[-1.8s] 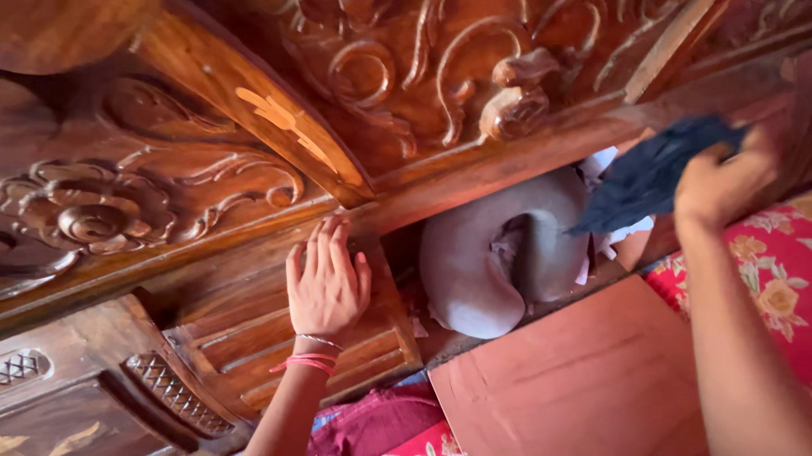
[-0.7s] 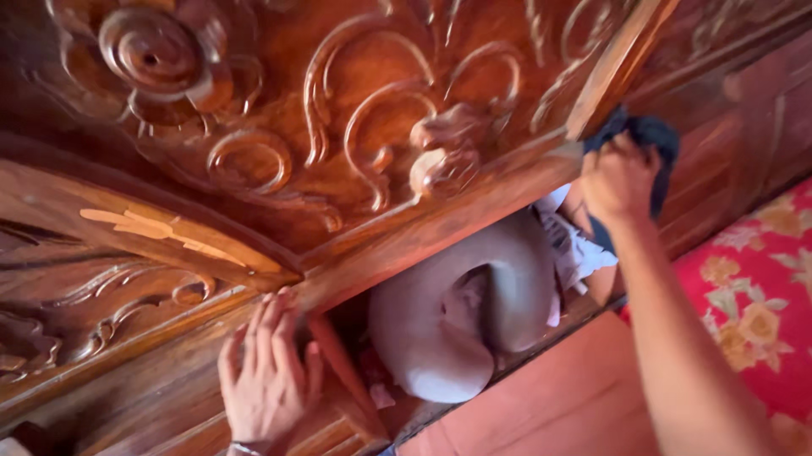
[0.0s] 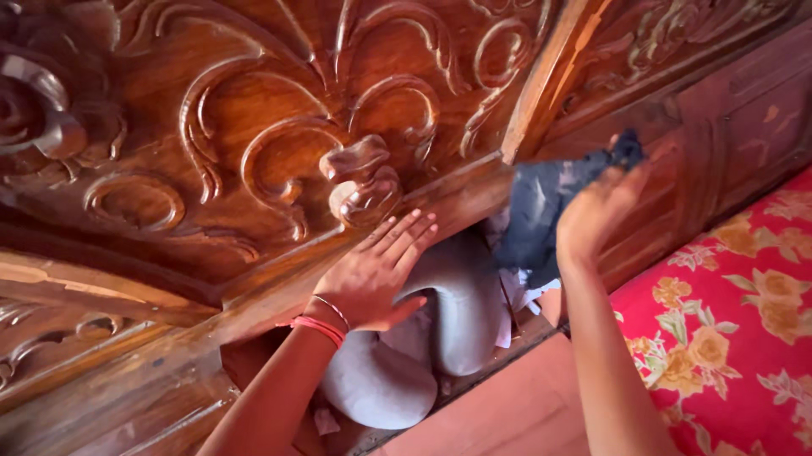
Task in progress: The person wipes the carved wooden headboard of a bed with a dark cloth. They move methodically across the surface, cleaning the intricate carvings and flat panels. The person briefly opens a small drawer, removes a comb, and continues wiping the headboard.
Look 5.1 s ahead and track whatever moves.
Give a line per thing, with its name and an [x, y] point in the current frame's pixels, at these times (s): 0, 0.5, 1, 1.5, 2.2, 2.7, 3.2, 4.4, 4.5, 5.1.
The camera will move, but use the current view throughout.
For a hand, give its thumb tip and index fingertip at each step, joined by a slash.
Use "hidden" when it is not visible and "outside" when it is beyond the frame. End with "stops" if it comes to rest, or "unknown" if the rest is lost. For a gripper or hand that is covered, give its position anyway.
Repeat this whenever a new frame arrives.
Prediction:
dark blue cloth: [556, 205] [511, 212] [564, 151] [491, 179] [463, 245] [348, 323] [355, 302] [223, 373] [181, 402] [384, 296]
left hand: [425, 300]/[430, 224] [427, 299]/[431, 222] [421, 301]/[427, 226] [430, 301]/[421, 234] [273, 389]/[248, 335] [229, 399]/[207, 341] [191, 434]/[182, 356] outside/[137, 397] outside/[124, 409] outside/[158, 407]
right hand: [602, 165]/[593, 157] [515, 181]/[535, 166] [575, 145]/[582, 125] [489, 193]/[496, 191] [483, 220]/[475, 198] [303, 362]/[277, 322] [367, 278]/[348, 259] [220, 382]/[160, 381] [172, 427]/[95, 425] [411, 269]/[388, 245]

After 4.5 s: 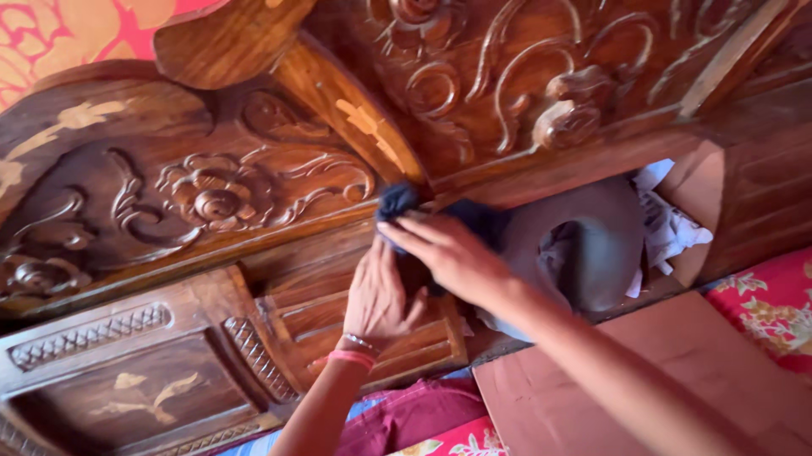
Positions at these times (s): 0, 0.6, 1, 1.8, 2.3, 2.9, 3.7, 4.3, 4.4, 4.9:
dark blue cloth: [438, 225] [546, 211] [562, 199] [585, 179] [519, 195] [577, 188] [625, 259] [635, 343] [647, 342] [651, 377]
left hand: [422, 287]/[384, 231] [422, 294]/[400, 238] [423, 289]/[397, 237] [423, 282]/[396, 236] [423, 282]/[396, 236] [425, 282]/[397, 235] [435, 297]/[408, 245] [587, 421]/[561, 339] [594, 421]/[561, 342] outside/[584, 425]
right hand: [424, 243]/[391, 224] [577, 192]/[562, 169] [526, 159]/[510, 138] [591, 187]/[574, 149] [490, 214]/[465, 195] [590, 183]/[558, 155] [649, 238]/[616, 234] [616, 358]/[615, 330] [610, 396]/[610, 356] outside/[604, 425]

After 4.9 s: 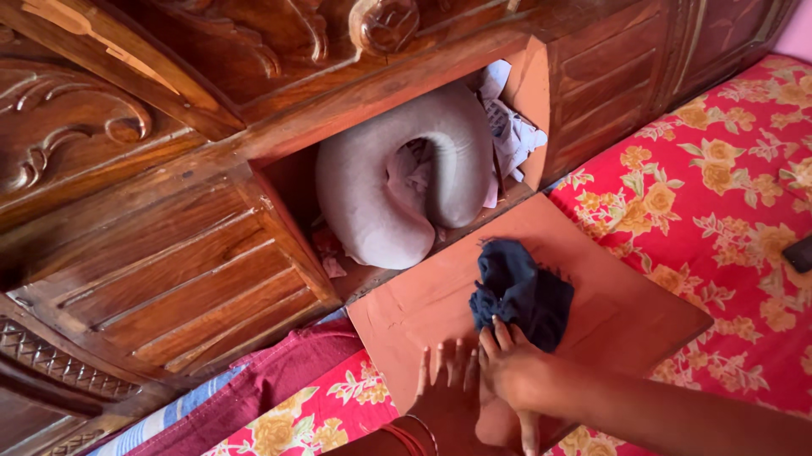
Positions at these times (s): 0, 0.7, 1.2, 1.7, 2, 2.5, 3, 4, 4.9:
dark blue cloth: [520, 294] [520, 301] [495, 263] [446, 153] [320, 224] [283, 212] [420, 106] [499, 62] [364, 115]
hinged wooden compartment door: [523, 336] [526, 347] [543, 299] [438, 255] [474, 224] [438, 210] [408, 221] [413, 212] [428, 179]
left hand: [502, 449]/[468, 355] [521, 443]/[518, 391] [468, 438]/[472, 323] [383, 295]/[368, 251] [357, 270]/[317, 260] [319, 244]/[303, 223] [322, 206]/[278, 197] [309, 185]/[264, 172] [273, 181]/[253, 136]
right hand: [546, 440]/[487, 349] [559, 448]/[509, 375] [511, 314]/[522, 294] [478, 128]/[466, 75] [323, 213]/[295, 178] [261, 222]/[267, 189] [430, 84]/[441, 91] [468, 75]/[466, 69] [346, 179]/[309, 140]

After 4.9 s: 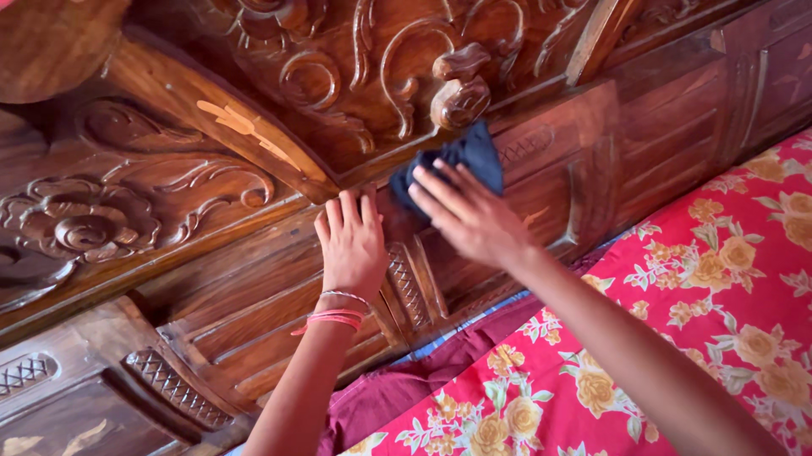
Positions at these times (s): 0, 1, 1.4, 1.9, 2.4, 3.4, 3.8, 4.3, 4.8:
dark blue cloth: [454, 167] [428, 173] [499, 134] [485, 137] [448, 152] [433, 164] [523, 121] [408, 174] [508, 134]
hinged wooden compartment door: [505, 218] [487, 216] stops
left hand: [378, 217]/[367, 183] [370, 221]/[357, 175] [376, 214]/[358, 174] [377, 216]/[357, 175] [378, 219]/[359, 179] [387, 221]/[359, 178] [410, 235]/[357, 177] [405, 255]/[363, 180] [401, 272]/[359, 177]
right hand: [435, 216]/[413, 186] [402, 244]/[392, 222] [491, 158]/[492, 135] [452, 175]/[461, 129] [452, 189]/[445, 148] [413, 216]/[409, 175] [503, 137]/[526, 98] [390, 222]/[387, 172] [501, 156]/[507, 119]

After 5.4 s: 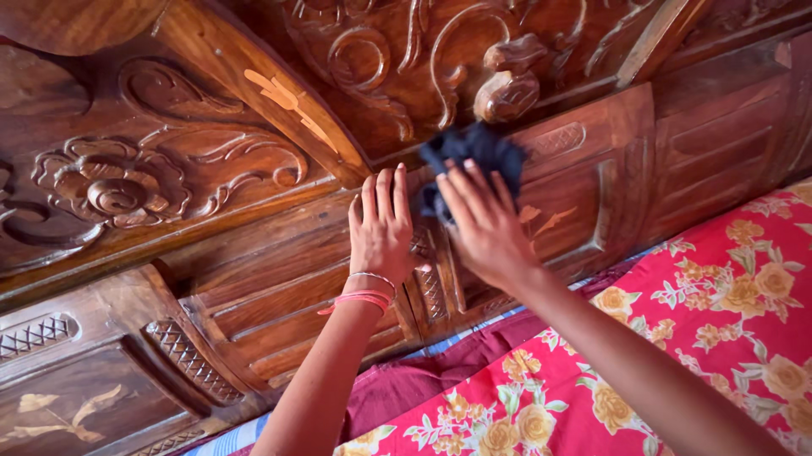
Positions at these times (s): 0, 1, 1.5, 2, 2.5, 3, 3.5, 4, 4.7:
dark blue cloth: [472, 165] [540, 135] [440, 181] [553, 140] [437, 189] [581, 133] [440, 198] [561, 144] [432, 198]
left hand: [427, 263]/[395, 163] [429, 268]/[395, 165] [420, 255]/[394, 166] [427, 267]/[395, 165] [399, 229]/[394, 168] [428, 266]/[395, 165] [403, 247]/[397, 169] [427, 265]/[396, 166] [397, 242]/[396, 176]
right hand: [450, 219]/[444, 175] [505, 173]/[525, 132] [440, 219]/[428, 176] [539, 166]/[554, 123] [442, 233]/[417, 197] [568, 156]/[592, 121] [434, 241]/[422, 196] [552, 163]/[571, 119] [438, 245]/[420, 204]

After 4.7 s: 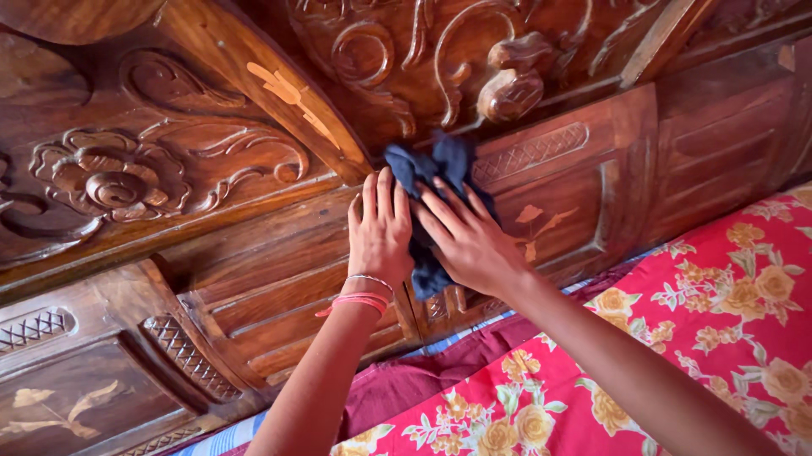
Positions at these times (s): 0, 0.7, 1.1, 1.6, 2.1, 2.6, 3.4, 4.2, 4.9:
dark blue cloth: [434, 196] [526, 62] [502, 69] [530, 73] [511, 102] [482, 101] [485, 127] [438, 159] [600, 110]
left hand: [397, 240]/[397, 173] [426, 263]/[396, 163] [426, 264]/[395, 162] [428, 261]/[399, 164] [429, 262]/[397, 164] [430, 260]/[396, 164] [428, 265]/[397, 165] [424, 264]/[394, 168] [457, 232]/[398, 170]
right hand: [439, 244]/[422, 202] [534, 85]/[544, 35] [506, 91]/[526, 38] [508, 93]/[563, 40] [493, 152]/[511, 122] [489, 133]/[497, 107] [486, 156]/[483, 130] [421, 222]/[442, 177] [577, 146]/[604, 122]

